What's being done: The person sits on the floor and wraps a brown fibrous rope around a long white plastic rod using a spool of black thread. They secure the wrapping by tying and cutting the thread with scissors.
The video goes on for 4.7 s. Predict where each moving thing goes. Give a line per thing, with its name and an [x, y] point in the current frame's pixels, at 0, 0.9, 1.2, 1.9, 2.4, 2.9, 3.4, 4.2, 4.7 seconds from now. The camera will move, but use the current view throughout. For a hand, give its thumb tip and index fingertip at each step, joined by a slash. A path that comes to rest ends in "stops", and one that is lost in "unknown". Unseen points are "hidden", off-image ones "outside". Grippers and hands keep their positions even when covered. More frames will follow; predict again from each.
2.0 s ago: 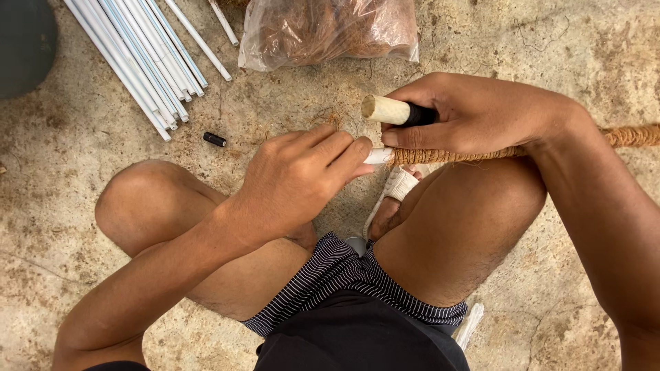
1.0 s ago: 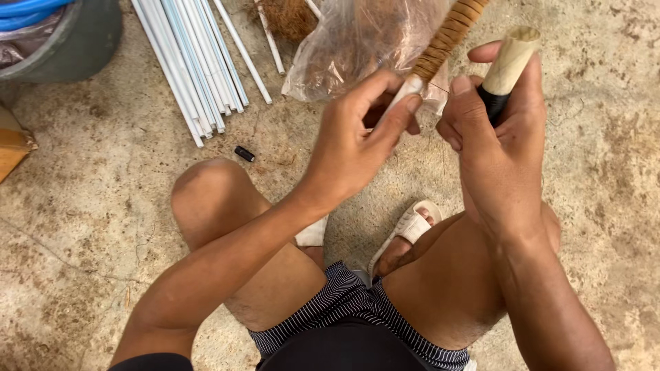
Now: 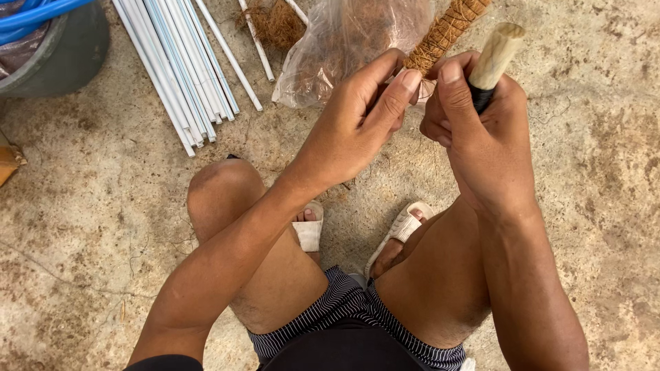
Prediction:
white rod wrapped in brown coir: [443, 34] [401, 28] [395, 25] [406, 32] [434, 48] [466, 42] [512, 34] [449, 37] [511, 63]
cream tube spool of black thread: [478, 95] [443, 116] [442, 112] [422, 132] [451, 118] [452, 115] [479, 103] [439, 122] [421, 125]
left hand: [407, 86]/[413, 99] [384, 62]/[397, 105] [379, 53]/[385, 102] [387, 73]/[402, 78] [402, 101]/[393, 108] [404, 121]/[406, 84] [402, 117]/[432, 63] [395, 101]/[406, 75] [393, 136]/[372, 134]
right hand: [443, 70]/[435, 99] [403, 102]/[397, 105] [405, 103]/[398, 108] [396, 117]/[393, 112] [417, 108]/[411, 115] [415, 105]/[414, 124] [441, 75]/[441, 115] [402, 115]/[400, 137] [391, 129]/[404, 133]

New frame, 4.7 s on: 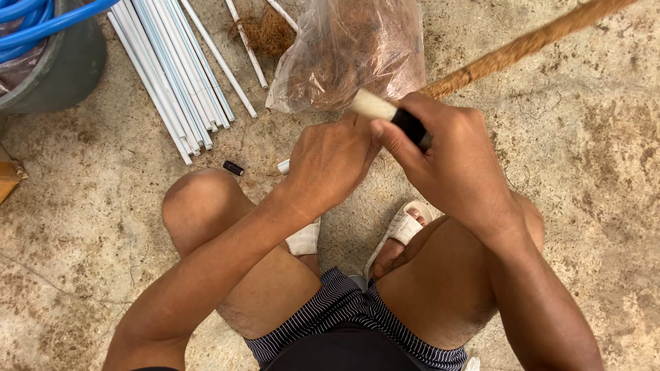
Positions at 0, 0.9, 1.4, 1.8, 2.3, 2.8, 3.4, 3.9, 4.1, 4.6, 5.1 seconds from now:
white rod wrapped in brown coir: [495, 62] [554, 114] [505, 146] [587, 91] [565, 77] [480, 41] [441, 33] [466, 36] [443, 35] [306, 62] [357, 27]
cream tube spool of black thread: [408, 126] [404, 122] [402, 164] [411, 170] [397, 173] [390, 112] [397, 111] [407, 122] [396, 119] [387, 108] [335, 191]
left hand: [383, 137]/[363, 136] [368, 141]/[364, 133] [386, 142]/[390, 122] [407, 146]/[401, 162] [402, 145]/[404, 161] [375, 115]/[396, 101] [365, 94]/[371, 97] [375, 97]/[377, 100] [364, 95]/[367, 99] [285, 77]/[296, 72] [288, 98]/[297, 96]
right hand: [379, 130]/[393, 134] [394, 110]/[410, 103] [387, 126]/[381, 132] [409, 134]/[426, 138] [385, 113]/[403, 65] [397, 150]/[382, 134] [410, 137]/[414, 112] [431, 109]/[427, 104] [419, 100]/[419, 92] [368, 96]/[380, 122] [339, 200]/[340, 181]

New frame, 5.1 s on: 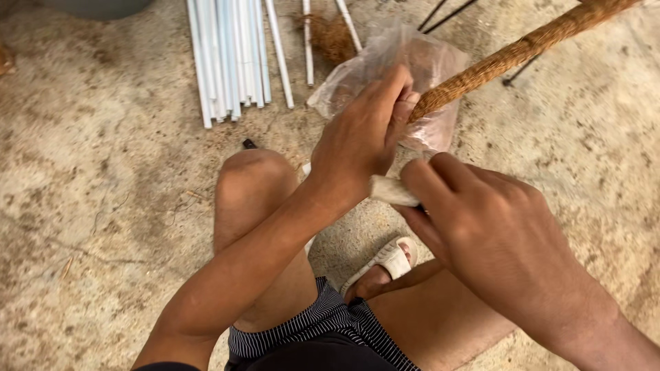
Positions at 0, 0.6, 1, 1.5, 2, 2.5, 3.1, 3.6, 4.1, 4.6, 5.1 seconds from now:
white rod wrapped in brown coir: [505, 60] [630, 111] [553, 170] [580, 113] [528, 192] outside [486, 337] [539, 69] [586, 43] [566, 65] [556, 80]
cream tube spool of black thread: [412, 196] [458, 140] [514, 99] [453, 258] [513, 100] [461, 180] [442, 213] [435, 180] [450, 167] [456, 169] [449, 163]
left hand: [408, 96]/[404, 97] [429, 166]/[422, 165] [452, 174]/[454, 161] [431, 142]/[432, 146] [435, 183]/[432, 171] [380, 219]/[390, 210] [363, 198]/[361, 201] [404, 115]/[403, 112] [420, 127]/[418, 134] [430, 125]/[429, 125] [419, 133]/[417, 135]
right hand: [413, 205]/[422, 188] [439, 169]/[435, 147] [490, 113]/[477, 127] [441, 277]/[436, 269] [481, 120]/[470, 111] [444, 197]/[442, 187] [425, 223]/[423, 216] [421, 177]/[429, 163] [434, 167]/[444, 144] [436, 167]/[457, 140] [434, 166]/[445, 142]

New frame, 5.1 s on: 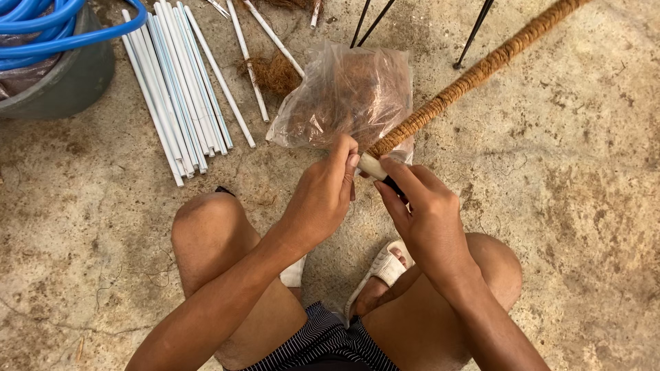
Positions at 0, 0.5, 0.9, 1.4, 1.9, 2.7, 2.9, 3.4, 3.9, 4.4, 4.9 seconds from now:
white rod wrapped in brown coir: [464, 83] [471, 102] [461, 135] [470, 127] [446, 100] [452, 94] [460, 91] [466, 92] [425, 91] [403, 83] [401, 81]
cream tube spool of black thread: [391, 181] [388, 179] [376, 180] [387, 181] [393, 175] [391, 170] [389, 170] [392, 165] [391, 148] [387, 129] [381, 138]
left hand: [357, 160]/[357, 161] [356, 158]/[351, 158] [351, 168]/[344, 162] [363, 167]/[362, 161] [371, 178]/[382, 133] [381, 176]/[388, 153] [375, 180]/[384, 164] [372, 170]/[389, 179] [357, 148]/[374, 141] [352, 134]/[371, 125] [356, 141]/[364, 123]
right hand: [378, 187]/[383, 163] [384, 187]/[376, 162] [374, 197]/[371, 173] [372, 192]/[374, 170] [368, 184]/[371, 157] [365, 177]/[377, 151] [366, 176]/[375, 153] [375, 175]/[376, 152] [388, 169]/[420, 152] [387, 141]/[394, 145] [385, 151]/[395, 133]

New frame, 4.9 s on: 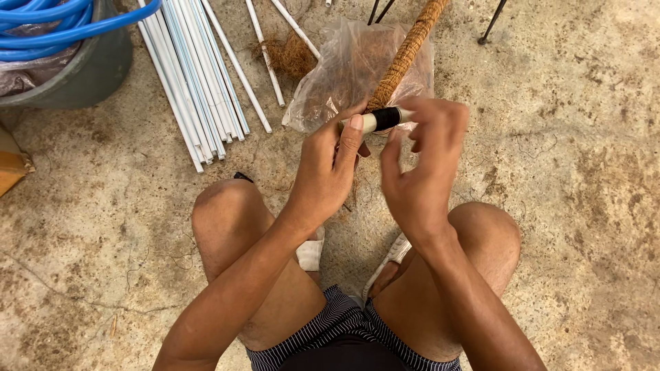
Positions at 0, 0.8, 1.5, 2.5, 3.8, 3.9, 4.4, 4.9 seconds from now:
white rod wrapped in brown coir: [405, 56] [421, 49] [414, 50] [383, 45] [322, 31] [320, 34] [306, 32] [341, 35]
cream tube spool of black thread: [386, 117] [392, 128] [458, 81] [464, 163] [475, 225] [483, 226] [464, 222] [391, 251]
left hand: [359, 122]/[369, 103] [372, 136]/[374, 104] [366, 135]/[370, 102] [357, 118]/[369, 85] [319, 102]/[344, 102] [317, 105]/[344, 104] [298, 93]/[330, 87] [331, 106]/[343, 77]
right hand: [390, 132]/[400, 112] [375, 132]/[383, 111] [448, 76]/[430, 97] [423, 148]/[413, 154] [429, 222]/[414, 230] [438, 224]/[423, 227] [422, 224]/[408, 236] [357, 245]/[339, 238]

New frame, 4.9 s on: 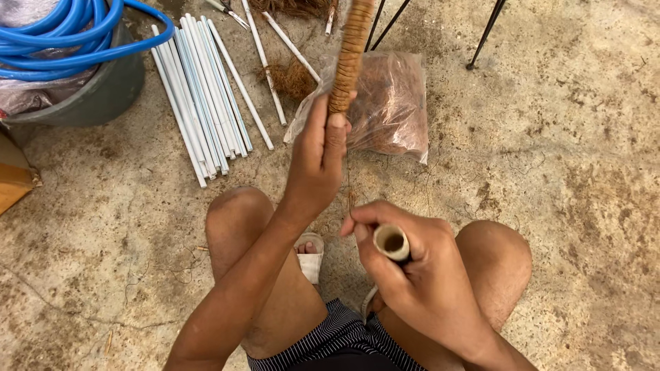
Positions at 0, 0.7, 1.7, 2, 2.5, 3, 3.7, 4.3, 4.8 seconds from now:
white rod wrapped in brown coir: [349, 60] [450, 82] [515, 132] [505, 104] [384, 67] [392, 66] [411, 75] [418, 82] [378, 70]
cream tube spool of black thread: [395, 249] [428, 161] [399, 162] [387, 149] [348, 115] [360, 128] [377, 159] [386, 166] [418, 192]
left hand: [339, 120]/[350, 96] [346, 139]/[375, 151] [371, 159]/[390, 192] [376, 156]/[392, 183] [340, 132]/[356, 111] [338, 127]/[363, 147] [348, 132]/[372, 151] [350, 138]/[358, 129] [357, 142]/[368, 130]
right hand: [364, 244]/[347, 238] [436, 153]/[415, 148] [407, 162]/[404, 148] [425, 129]/[403, 119] [358, 168]/[357, 154] [365, 167]/[363, 179] [399, 193]/[396, 191] [402, 183]/[399, 168] [380, 177]/[389, 161]

